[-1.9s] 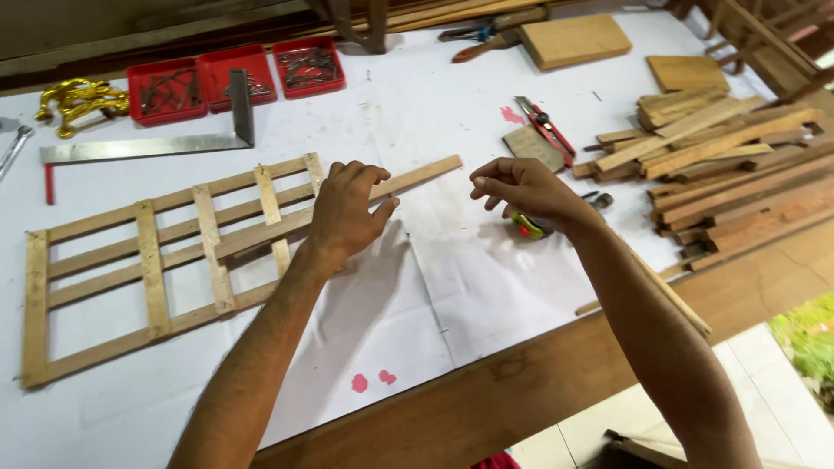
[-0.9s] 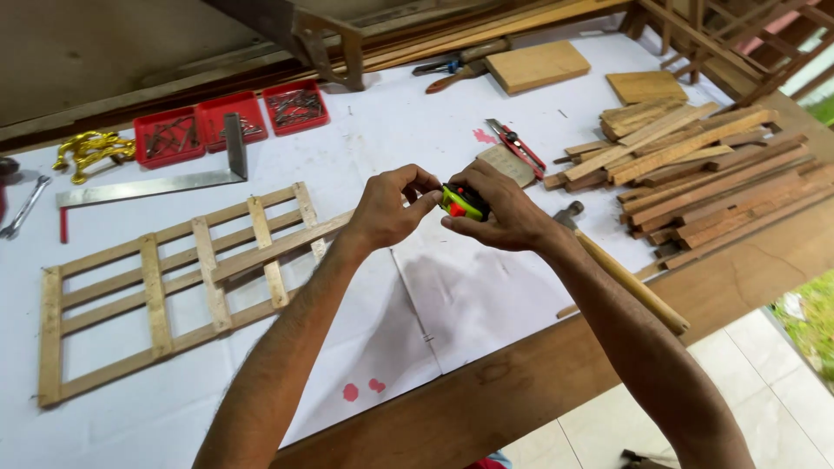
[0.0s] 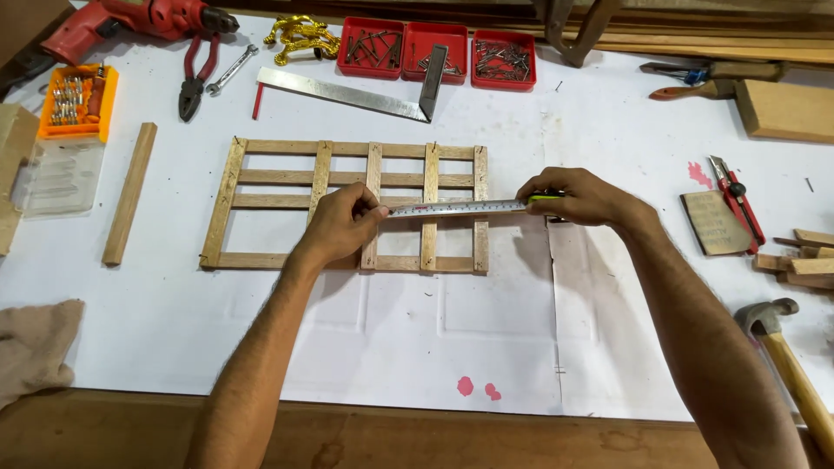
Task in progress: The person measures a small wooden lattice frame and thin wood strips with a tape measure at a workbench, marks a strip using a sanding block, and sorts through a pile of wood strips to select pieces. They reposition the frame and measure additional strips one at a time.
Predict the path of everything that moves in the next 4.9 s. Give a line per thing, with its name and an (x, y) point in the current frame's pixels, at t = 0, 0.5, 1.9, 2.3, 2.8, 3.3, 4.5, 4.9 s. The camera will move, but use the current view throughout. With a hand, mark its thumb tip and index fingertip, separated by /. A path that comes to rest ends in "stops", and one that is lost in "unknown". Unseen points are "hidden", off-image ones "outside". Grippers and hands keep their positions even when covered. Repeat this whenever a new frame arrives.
long thin wood strip: (456, 215) (456, 215) (456, 215) (456, 215) (456, 215) (456, 215) (487, 204) (490, 170)
green and black tape measure: (545, 201) (549, 199) (705, 190) (703, 200) (734, 236) (719, 291) (716, 310) (716, 310)
left hand: (386, 213)/(372, 215) (388, 213)/(376, 214) (535, 201)/(519, 202) (533, 202)/(517, 203) (659, 227)/(641, 217) (687, 289)/(714, 278) (398, 227)/(401, 208) (443, 127)/(380, 60)
right hand: (530, 207)/(522, 198) (534, 206)/(523, 199) (669, 202)/(665, 186) (669, 211)/(667, 191) (699, 245)/(744, 173) (683, 297)/(723, 255) (500, 218)/(501, 208) (495, 203)/(507, 187)

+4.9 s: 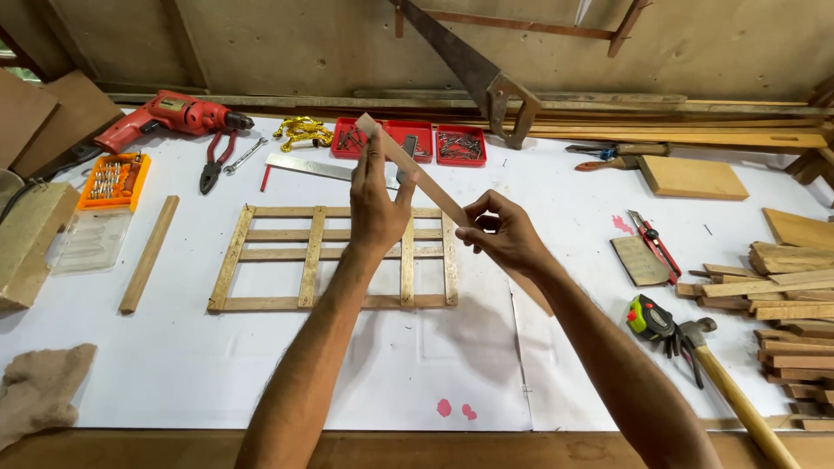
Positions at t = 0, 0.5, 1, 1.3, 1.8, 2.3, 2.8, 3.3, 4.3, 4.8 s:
long thin wood strip: (455, 212) (526, 214) (531, 266) (523, 268) (518, 261) (518, 260) (510, 260) stops
folded sandpaper: (642, 261) (642, 261) (642, 261) (642, 261) (642, 261) (642, 261) (642, 261) (649, 273) (550, 209) (424, 197)
left hand: (416, 173)/(370, 127) (527, 192)/(514, 147) (533, 242)/(517, 208) (524, 241)/(513, 214) (519, 234)/(510, 210) (523, 236)/(514, 209) (621, 267)/(625, 247) (636, 270)/(634, 245) (540, 192)/(541, 179) (391, 181)/(402, 170)
right hand: (459, 231)/(467, 219) (527, 202)/(526, 203) (537, 251)/(538, 244) (527, 262)/(528, 242) (521, 251)/(522, 235) (523, 246)/(534, 229) (637, 287)/(647, 272) (660, 295)/(673, 295) (589, 219)/(569, 223) (462, 185)/(435, 198)

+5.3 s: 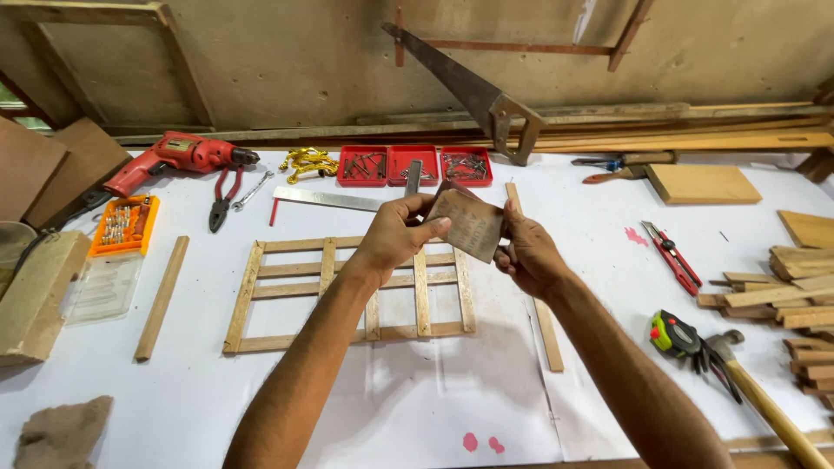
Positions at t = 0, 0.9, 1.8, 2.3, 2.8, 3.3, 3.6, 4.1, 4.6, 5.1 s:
folded sandpaper: (467, 221) (543, 290) (522, 232) (531, 271) (524, 267) (521, 244) (524, 274) (525, 261) (522, 247) (525, 298)
left hand: (449, 223)/(453, 209) (537, 305)/(534, 286) (506, 242)/(511, 230) (512, 288)/(527, 266) (510, 289)/(517, 264) (504, 260)/(515, 240) (510, 290)/(518, 268) (508, 282)/(518, 258) (508, 262)/(518, 242) (511, 318)/(522, 293)
right hand: (516, 199)/(482, 221) (553, 312)/(546, 286) (544, 250)/(524, 231) (556, 288)/(537, 265) (537, 286)/(526, 262) (535, 259)/(522, 239) (554, 286)/(527, 266) (543, 276)/(527, 254) (552, 262)/(525, 242) (562, 315)/(533, 294)

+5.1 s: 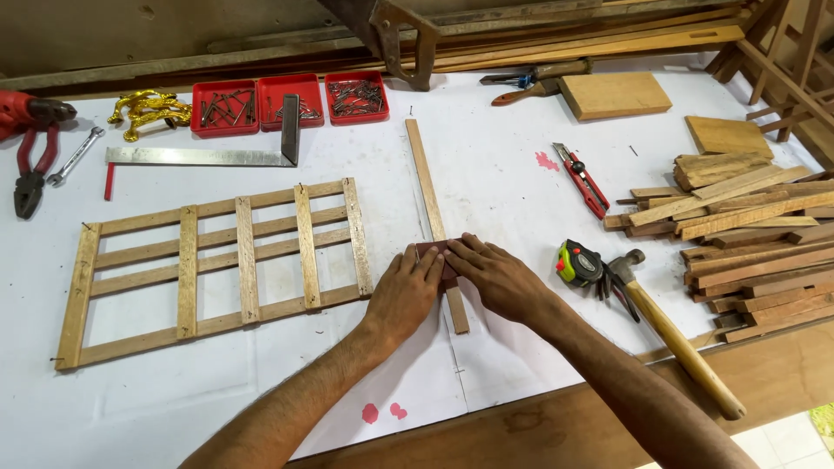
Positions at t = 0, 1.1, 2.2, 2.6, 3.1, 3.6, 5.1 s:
folded sandpaper: (438, 259) (432, 173) (428, 203) (438, 224) (438, 227) (431, 184) (433, 164)
left hand: (427, 281)/(436, 251) (408, 186)/(422, 162) (412, 226)/(418, 200) (424, 242)/(427, 218) (422, 249)/(431, 221) (423, 204)/(423, 185) (418, 182)/(425, 158)
right hand: (480, 270)/(448, 252) (470, 189)/(434, 162) (436, 221)/(427, 195) (455, 240)/(439, 217) (463, 240)/(440, 219) (462, 191)/(434, 183) (467, 174)/(435, 157)

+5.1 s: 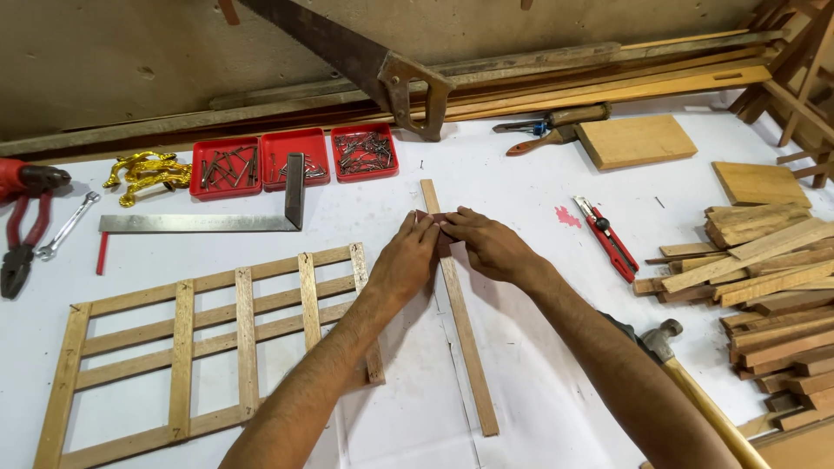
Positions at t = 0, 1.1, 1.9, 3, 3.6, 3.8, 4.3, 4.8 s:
folded sandpaper: (439, 229) (263, 346) outside outside stops
left hand: (422, 250)/(430, 224) (172, 353)/(185, 342) outside (298, 336)/(283, 321) (452, 341)/(445, 275) (459, 337)/(443, 270) (458, 335)/(443, 245) (488, 308)/(467, 221)
right hand: (476, 242)/(441, 224) (300, 330)/(295, 345) outside (357, 375)/(359, 356) (466, 331)/(464, 285) (464, 322)/(462, 278) (455, 308)/(458, 262) (504, 298)/(504, 264)

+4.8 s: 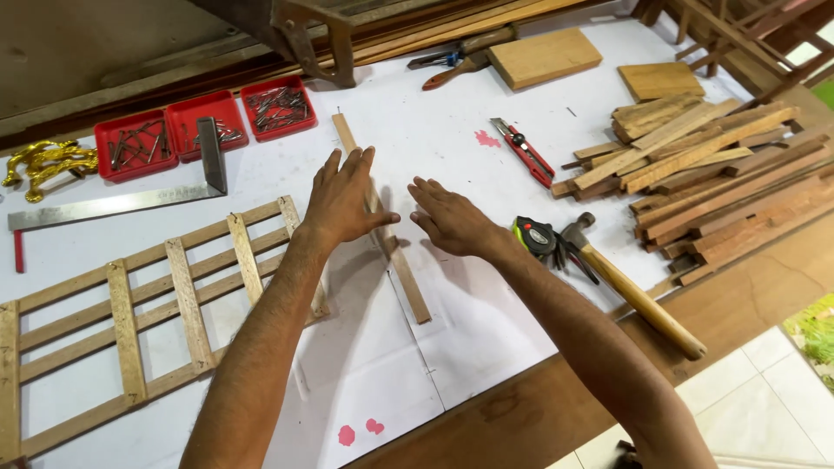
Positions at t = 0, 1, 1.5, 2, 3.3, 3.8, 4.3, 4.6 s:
green and black tape measure: (534, 237) (441, 235) (437, 203) (439, 201) (432, 209) (231, 289) outside outside
left hand: (401, 228)/(369, 151) (428, 224)/(413, 218) (376, 232)/(370, 234) (374, 221)/(367, 224) (351, 223)/(343, 224) (212, 299)/(209, 283) outside outside
right hand: (416, 217)/(413, 187) (417, 257)/(425, 225) (424, 216)/(415, 202) (426, 213)/(416, 200) (417, 232)/(416, 201) (221, 336)/(214, 269) outside outside

